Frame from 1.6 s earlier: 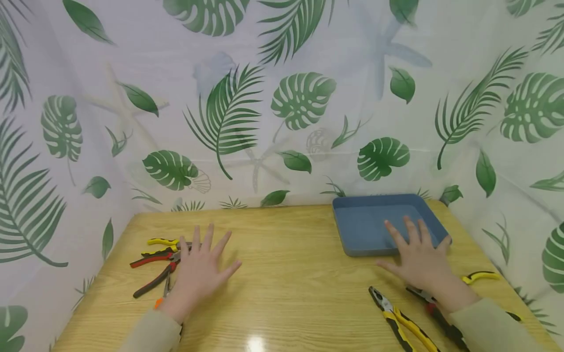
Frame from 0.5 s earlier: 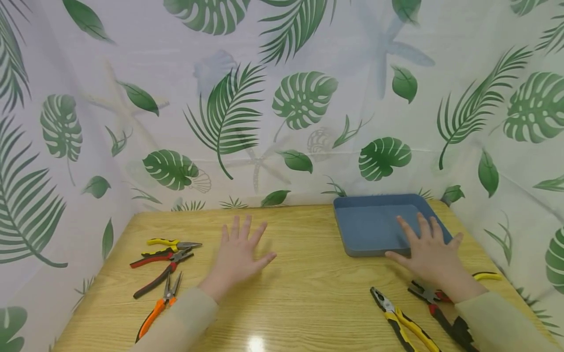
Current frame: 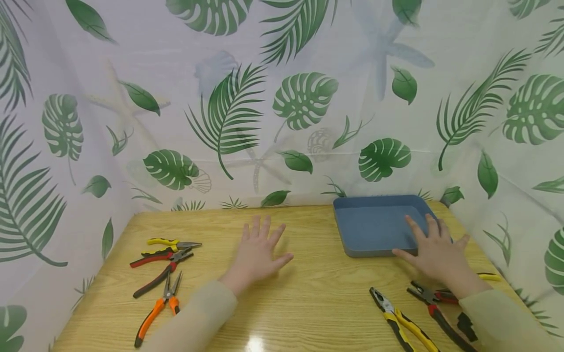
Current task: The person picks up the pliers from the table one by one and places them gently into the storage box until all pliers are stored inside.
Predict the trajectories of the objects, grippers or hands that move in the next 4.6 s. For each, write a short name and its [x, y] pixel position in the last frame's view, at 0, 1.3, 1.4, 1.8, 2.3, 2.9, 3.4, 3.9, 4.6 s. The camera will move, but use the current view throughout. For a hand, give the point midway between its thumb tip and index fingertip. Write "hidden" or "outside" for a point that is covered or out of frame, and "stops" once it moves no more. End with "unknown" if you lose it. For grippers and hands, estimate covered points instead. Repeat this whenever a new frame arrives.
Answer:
blue plastic tray: [389, 225] [389, 225] [389, 225] [389, 225] [389, 225] [387, 225] [381, 225] [378, 226] [369, 227]
left hand: [297, 234] [336, 239] unknown
right hand: [397, 226] [416, 223] [416, 223] [418, 225] [418, 227] [416, 228] [411, 229] [406, 230] [398, 231]

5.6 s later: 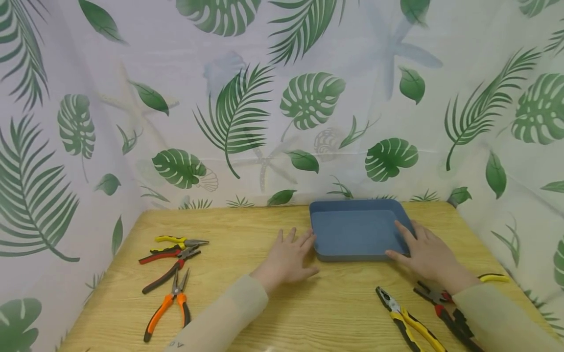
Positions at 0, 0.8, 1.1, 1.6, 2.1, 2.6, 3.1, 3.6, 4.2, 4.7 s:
blue plastic tray: [360, 230] [349, 230] [344, 230] [336, 232] [329, 233] [318, 236] [310, 237] [302, 240] [295, 246] [291, 250]
right hand: [389, 233] [386, 233] [381, 234] [373, 234] [367, 235] [359, 238] [353, 240] [348, 247] [346, 255] [343, 260]

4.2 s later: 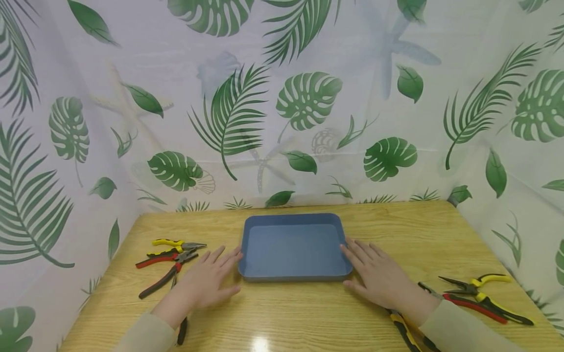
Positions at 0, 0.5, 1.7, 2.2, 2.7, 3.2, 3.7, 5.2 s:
left hand: [254, 261] [249, 267] [248, 246] stops

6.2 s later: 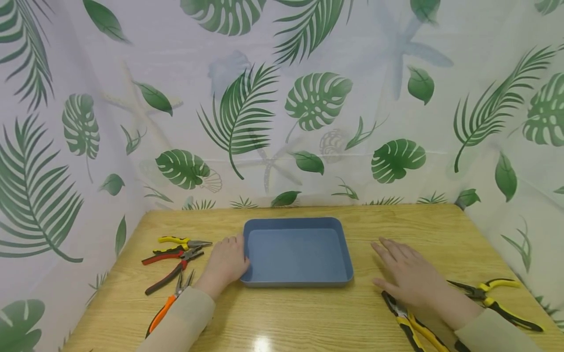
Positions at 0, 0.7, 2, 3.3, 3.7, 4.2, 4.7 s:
right hand: [372, 255] [387, 254] [416, 258] [457, 267] [470, 268] [476, 270] [475, 270]

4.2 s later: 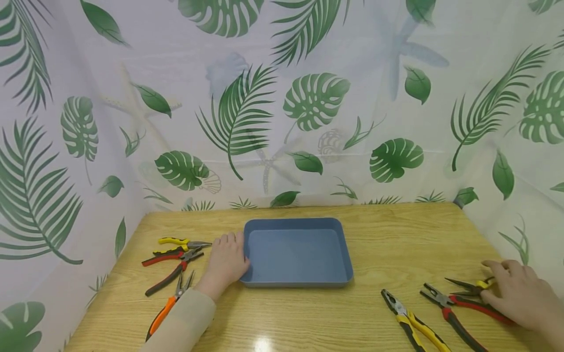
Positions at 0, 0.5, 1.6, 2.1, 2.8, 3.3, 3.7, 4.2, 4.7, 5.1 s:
yellow and black needle-nose pliers with dark jaws: [484, 291] [485, 292] [484, 291] [481, 286] [481, 284] [482, 284] [479, 279] stops

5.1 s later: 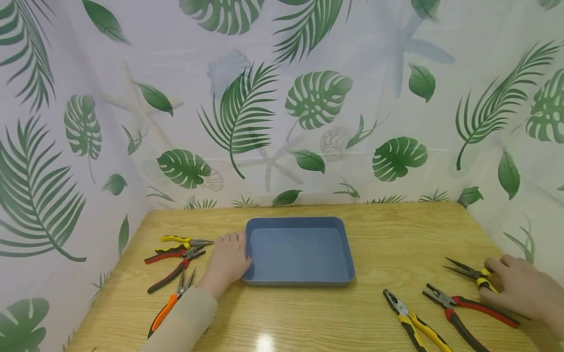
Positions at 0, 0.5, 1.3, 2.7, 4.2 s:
yellow and black needle-nose pliers with dark jaws: [483, 278] [476, 271] [458, 264] [417, 255] [384, 251]
right hand: [474, 271] [467, 265] [450, 258] [410, 252] [381, 246]

